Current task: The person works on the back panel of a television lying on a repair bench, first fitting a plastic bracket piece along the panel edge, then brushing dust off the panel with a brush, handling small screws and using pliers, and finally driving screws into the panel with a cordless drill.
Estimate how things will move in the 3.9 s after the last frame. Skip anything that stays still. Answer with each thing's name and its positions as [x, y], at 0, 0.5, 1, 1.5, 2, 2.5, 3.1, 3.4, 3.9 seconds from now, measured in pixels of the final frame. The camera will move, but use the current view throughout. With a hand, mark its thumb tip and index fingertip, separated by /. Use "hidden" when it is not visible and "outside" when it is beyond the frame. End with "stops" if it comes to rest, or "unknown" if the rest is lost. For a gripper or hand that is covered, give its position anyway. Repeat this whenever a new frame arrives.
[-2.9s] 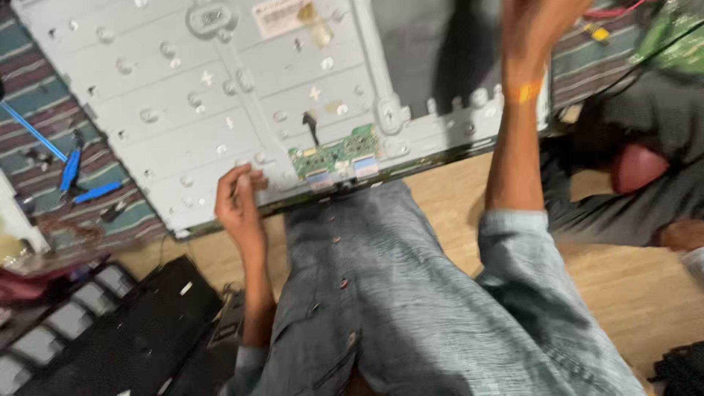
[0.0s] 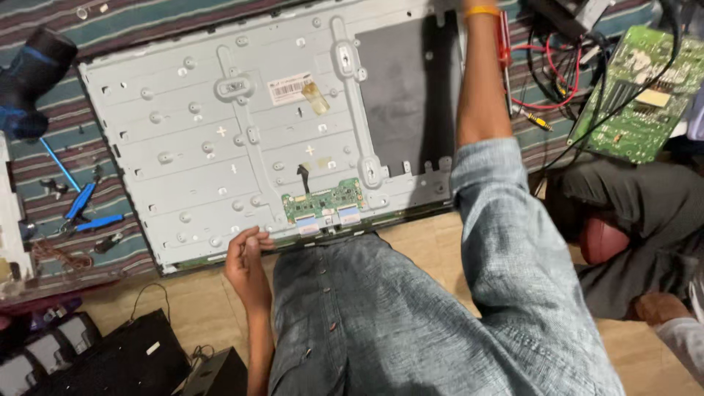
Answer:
wide paint brush with dark red handle: hidden hidden outside [165, 3] [41, 100] [41, 100] hidden hidden hidden
long light grey bracket strip: [11, 215] [11, 215] [11, 215] [11, 215] [5, 196] [36, 217] [231, 188] [211, 205] [208, 213]
small clear plastic bag: hidden [12, 282] [12, 282] [12, 282] [12, 282] [71, 256] [143, 225] [170, 205] [167, 227]
left hand: [253, 237]/[257, 228] [235, 261]/[240, 251] [229, 239]/[229, 227] [132, 243]/[134, 234] [32, 207]/[7, 205] [17, 183]/[28, 183] [119, 207]/[126, 202] [154, 218]/[148, 204] [134, 226]/[129, 216]

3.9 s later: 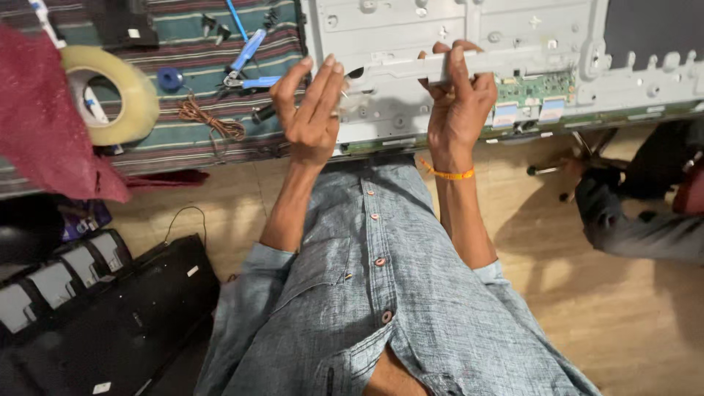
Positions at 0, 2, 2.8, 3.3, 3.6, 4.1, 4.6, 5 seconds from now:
long light grey bracket strip: [453, 68] [478, 110] [421, 142] [412, 139] [418, 141] [426, 137] [420, 134] [416, 125]
small clear plastic bag: [345, 99] [173, 69] [199, 58] [199, 58] [199, 58] [199, 58] [199, 58] hidden
left hand: [327, 87]/[335, 68] [152, 61]/[152, 52] [337, 157]/[335, 152] [327, 155]/[327, 152] [338, 158]/[338, 156] [346, 152]/[341, 153] [345, 149]/[340, 152] [338, 135]/[335, 139]
right hand: [460, 51]/[458, 43] [488, 89]/[488, 81] [433, 149]/[433, 140] [428, 139]/[419, 140] [451, 138]/[441, 148] [456, 131]/[447, 150] [492, 137]/[503, 131] [495, 123]/[507, 112]

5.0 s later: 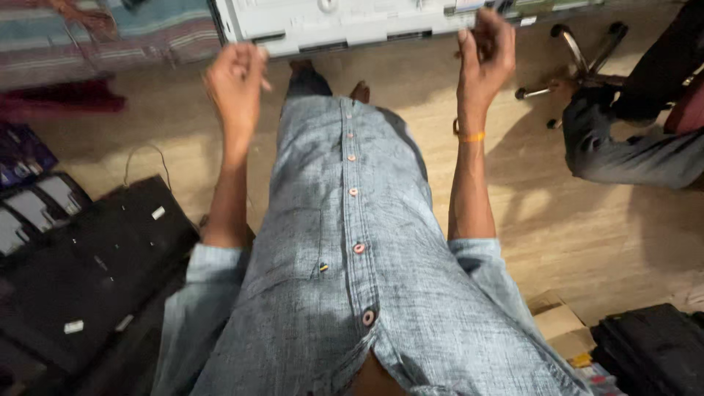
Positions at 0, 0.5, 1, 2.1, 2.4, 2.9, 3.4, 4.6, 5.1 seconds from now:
long light grey bracket strip: [361, 32] hidden hidden hidden hidden [361, 36] [355, 42] [345, 35] [331, 37]
left hand: [262, 48]/[261, 55] [252, 35]/[247, 44] [247, 32]/[244, 38] [245, 36]/[232, 55] [239, 40]/[229, 55] [246, 36]/[234, 51] [283, 47]/[278, 47] [303, 55]/[289, 27] [309, 62]/[286, 27]
right hand: [464, 30]/[480, 14] [462, 7]/[472, 23] [463, 13]/[463, 36] [456, 10]/[461, 37] [455, 7]/[472, 21] [458, 6]/[465, 11] [411, 31]/[426, 15] [405, 41]/[403, 18] [402, 49]/[402, 22]

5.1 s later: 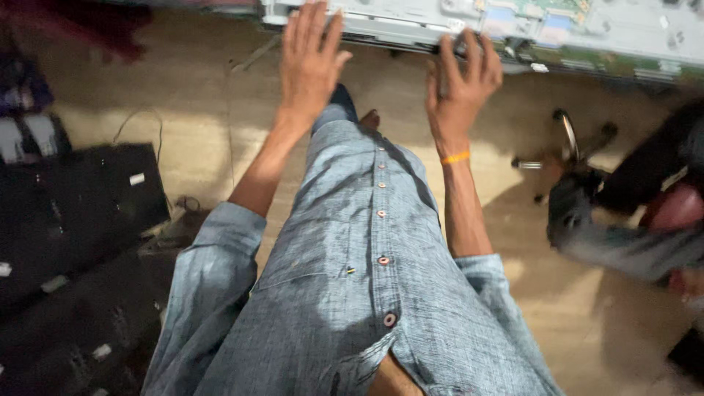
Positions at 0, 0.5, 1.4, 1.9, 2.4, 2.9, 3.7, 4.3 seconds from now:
long light grey bracket strip: [380, 27] [366, 7] stops
long light grey bracket strip: [255, 55] [255, 55] [256, 52] [180, 110] [263, 76] [560, 155] [612, 59] [600, 62]
left hand: [347, 55]/[337, 15] [313, 119]/[305, 111] [254, 107]/[247, 101] [215, 133]/[233, 123] [252, 89]/[258, 80] [509, 160]/[520, 140] [504, 47]/[501, 45] [518, 69]/[515, 67]
right hand: [434, 69]/[442, 42] [357, 109]/[350, 100] [227, 76]/[226, 71] [188, 89]/[188, 88] [342, 170]/[317, 172] [609, 172]/[630, 157] [697, 77]/outside [693, 78]/outside

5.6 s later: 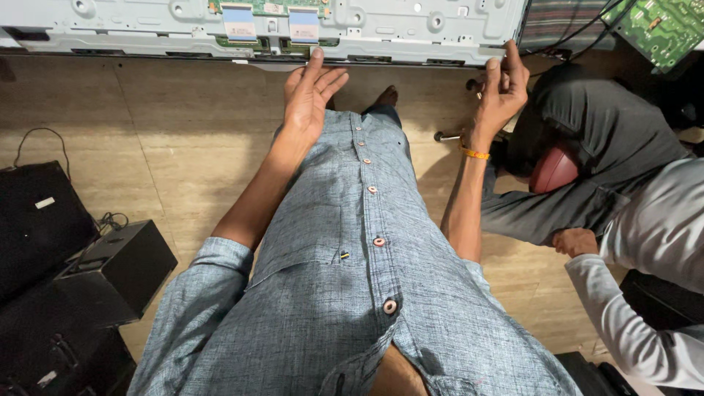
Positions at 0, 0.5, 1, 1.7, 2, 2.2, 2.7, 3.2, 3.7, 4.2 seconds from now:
long light grey bracket strip: [412, 51] [411, 56] [411, 57] [421, 57] [410, 55] [416, 49] [383, 42] stops
left hand: [316, 55]/[323, 65] [310, 59]/[316, 65] [314, 59]/[322, 63] [328, 58]/[333, 61] [333, 57]/[338, 63] [342, 50]/[346, 53] [263, 63]/[269, 60] outside outside outside
right hand: [493, 61]/[511, 44] [484, 63]/[498, 53] [476, 59]/[494, 52] [470, 60]/[524, 65] [460, 57]/[513, 63] [463, 54]/[520, 55] [446, 14]/[446, 0] outside outside outside

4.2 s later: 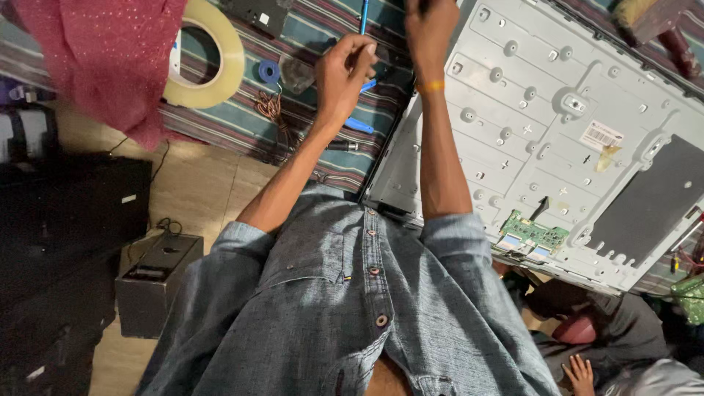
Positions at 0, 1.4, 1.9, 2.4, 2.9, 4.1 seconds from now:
blue and black cordless drill: hidden hidden hidden hidden [517, 255] [473, 311]
left hand: [372, 48]/[375, 45] [335, 95]/[342, 96] [308, 115]/[316, 106] [323, 126]/[332, 133] [361, 147]/[373, 153] [400, 187]/[404, 197]
right hand: outside [413, 72]/[415, 69] unknown

